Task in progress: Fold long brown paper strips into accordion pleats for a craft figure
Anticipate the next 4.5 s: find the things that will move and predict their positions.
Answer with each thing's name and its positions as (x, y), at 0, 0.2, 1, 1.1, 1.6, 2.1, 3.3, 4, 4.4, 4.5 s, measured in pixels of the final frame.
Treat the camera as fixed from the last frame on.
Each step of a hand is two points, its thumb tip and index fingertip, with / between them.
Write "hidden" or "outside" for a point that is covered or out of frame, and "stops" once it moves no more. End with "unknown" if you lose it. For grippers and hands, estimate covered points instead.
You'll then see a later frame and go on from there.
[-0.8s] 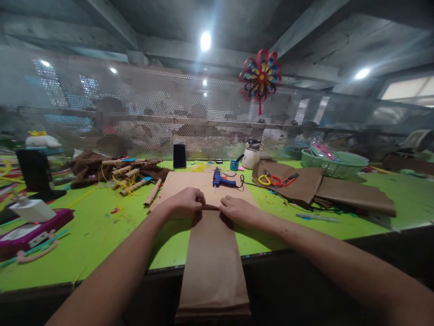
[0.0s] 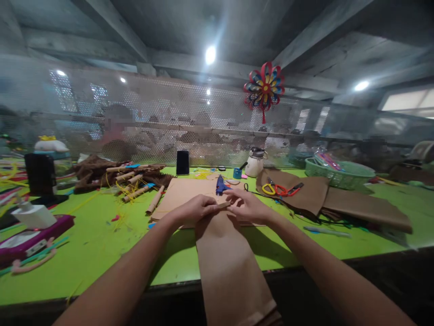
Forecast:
right hand: (228, 209)/(223, 197) (226, 207)/(222, 207) (229, 205)/(225, 206) (229, 205)/(225, 206) (233, 202)/(229, 206) (231, 202)/(227, 206) (228, 207)/(224, 209) (227, 210)/(226, 216) (235, 207)/(239, 215) (235, 206)/(238, 214)

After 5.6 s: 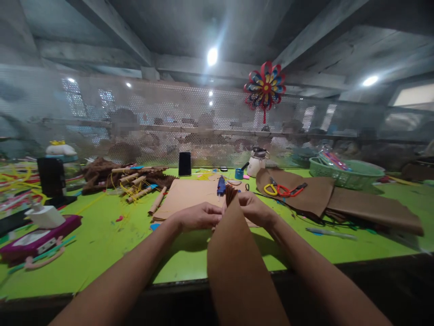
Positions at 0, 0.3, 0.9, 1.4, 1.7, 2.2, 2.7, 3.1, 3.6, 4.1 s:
long brown paper strip with pleats: (237, 263) (253, 236) (222, 261) (223, 262) (222, 260) (223, 260) (225, 262) (224, 266) (223, 263) (233, 265)
left hand: (225, 220)/(228, 226) (209, 189)/(213, 194) (217, 214)/(215, 216) (216, 215)/(215, 217) (213, 215)/(214, 218) (209, 218)/(215, 218) (215, 219)/(214, 220) (217, 204)/(215, 214) (220, 212)/(216, 220) (225, 213)/(227, 217)
right hand: (233, 213)/(229, 214) (225, 213)/(224, 217) (222, 215)/(223, 217) (226, 215)/(225, 218) (231, 215)/(229, 219) (235, 218)/(231, 218) (232, 219)/(232, 219) (228, 219)/(227, 219) (232, 211)/(226, 203) (230, 210)/(232, 215)

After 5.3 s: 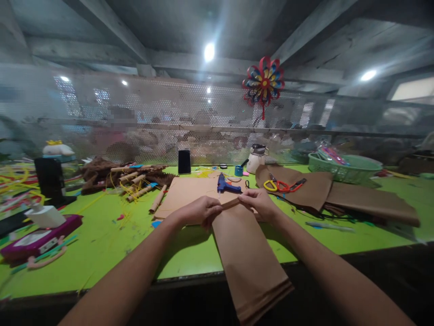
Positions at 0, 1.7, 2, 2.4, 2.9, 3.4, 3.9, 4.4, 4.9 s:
long brown paper strip with pleats: (245, 251) (216, 238) (212, 254) (218, 248) (212, 247) (222, 247) (222, 245) (223, 243) (224, 247)
left hand: (225, 208)/(217, 219) (213, 195)/(218, 199) unknown
right hand: (240, 197)/(245, 205) (225, 206)/(222, 209) (222, 212)/(222, 215) (226, 208)/(224, 210) (224, 209)/(223, 210) (223, 208)/(224, 211) (225, 209)/(227, 211) (231, 212)/(228, 212) (229, 213)/(229, 213)

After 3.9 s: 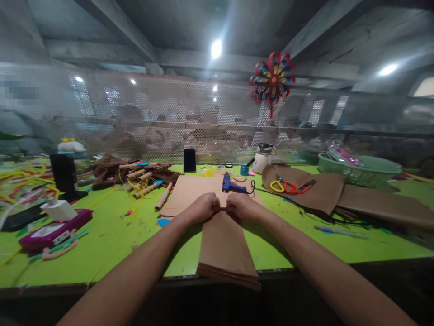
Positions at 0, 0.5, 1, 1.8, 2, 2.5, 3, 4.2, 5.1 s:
long brown paper strip with pleats: (226, 244) (227, 243) (228, 246) (224, 249) (224, 249) (227, 258) (235, 256) (235, 258) (232, 250)

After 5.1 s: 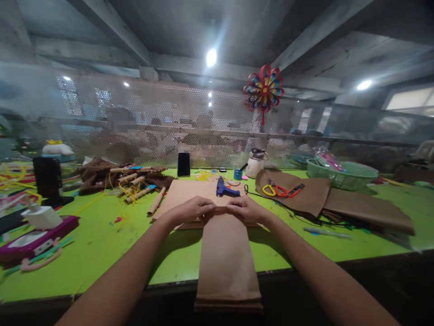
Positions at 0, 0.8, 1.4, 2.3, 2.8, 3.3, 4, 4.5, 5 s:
long brown paper strip with pleats: (227, 254) (221, 252) (214, 253) (209, 267) (212, 261) (216, 258) (214, 254) (224, 270) (246, 238)
left hand: (217, 208)/(212, 219) (211, 211)/(213, 214) (211, 211)/(211, 215) (215, 221)/(215, 225) (218, 219)/(214, 224) (209, 218)/(208, 223) (208, 206)/(205, 213) (223, 219)/(224, 223) (219, 209)/(218, 214)
right hand: (228, 209)/(232, 215) (225, 212)/(227, 218) (223, 216)/(222, 219) (222, 220)/(222, 224) (223, 219)/(227, 222) (226, 218)/(227, 220) (230, 208)/(229, 214) (233, 217)/(227, 217) (224, 212)/(223, 215)

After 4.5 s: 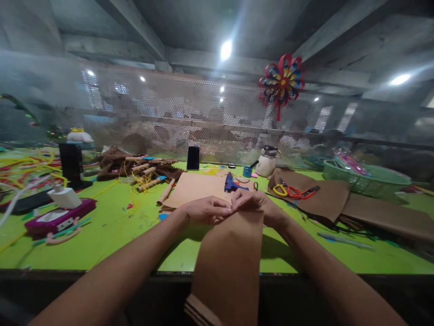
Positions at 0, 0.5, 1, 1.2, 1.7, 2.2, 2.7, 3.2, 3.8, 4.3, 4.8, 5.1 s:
long brown paper strip with pleats: (229, 264) (253, 236) (244, 226) (230, 249) (229, 250) (230, 250) (230, 249) (232, 253) (241, 256) (236, 259) stops
left hand: (231, 214)/(232, 218) (227, 203)/(225, 208) (220, 211)/(225, 213) (225, 212)/(226, 214) (221, 212)/(223, 215) (219, 213)/(219, 217) (215, 215)/(216, 219) (222, 207)/(219, 214) (229, 208)/(221, 216) (229, 210)/(224, 218) (232, 213)/(230, 216) (230, 213)/(226, 217)
right hand: (242, 213)/(236, 212) (232, 207)/(231, 210) (232, 207)/(231, 210) (231, 213)/(229, 217) (238, 212)/(235, 216) (241, 214)/(241, 215) (245, 217)/(246, 217) (242, 214)/(242, 216) (240, 206)/(239, 212) (239, 207)/(234, 206) (240, 208)/(239, 210) (240, 209)/(241, 212)

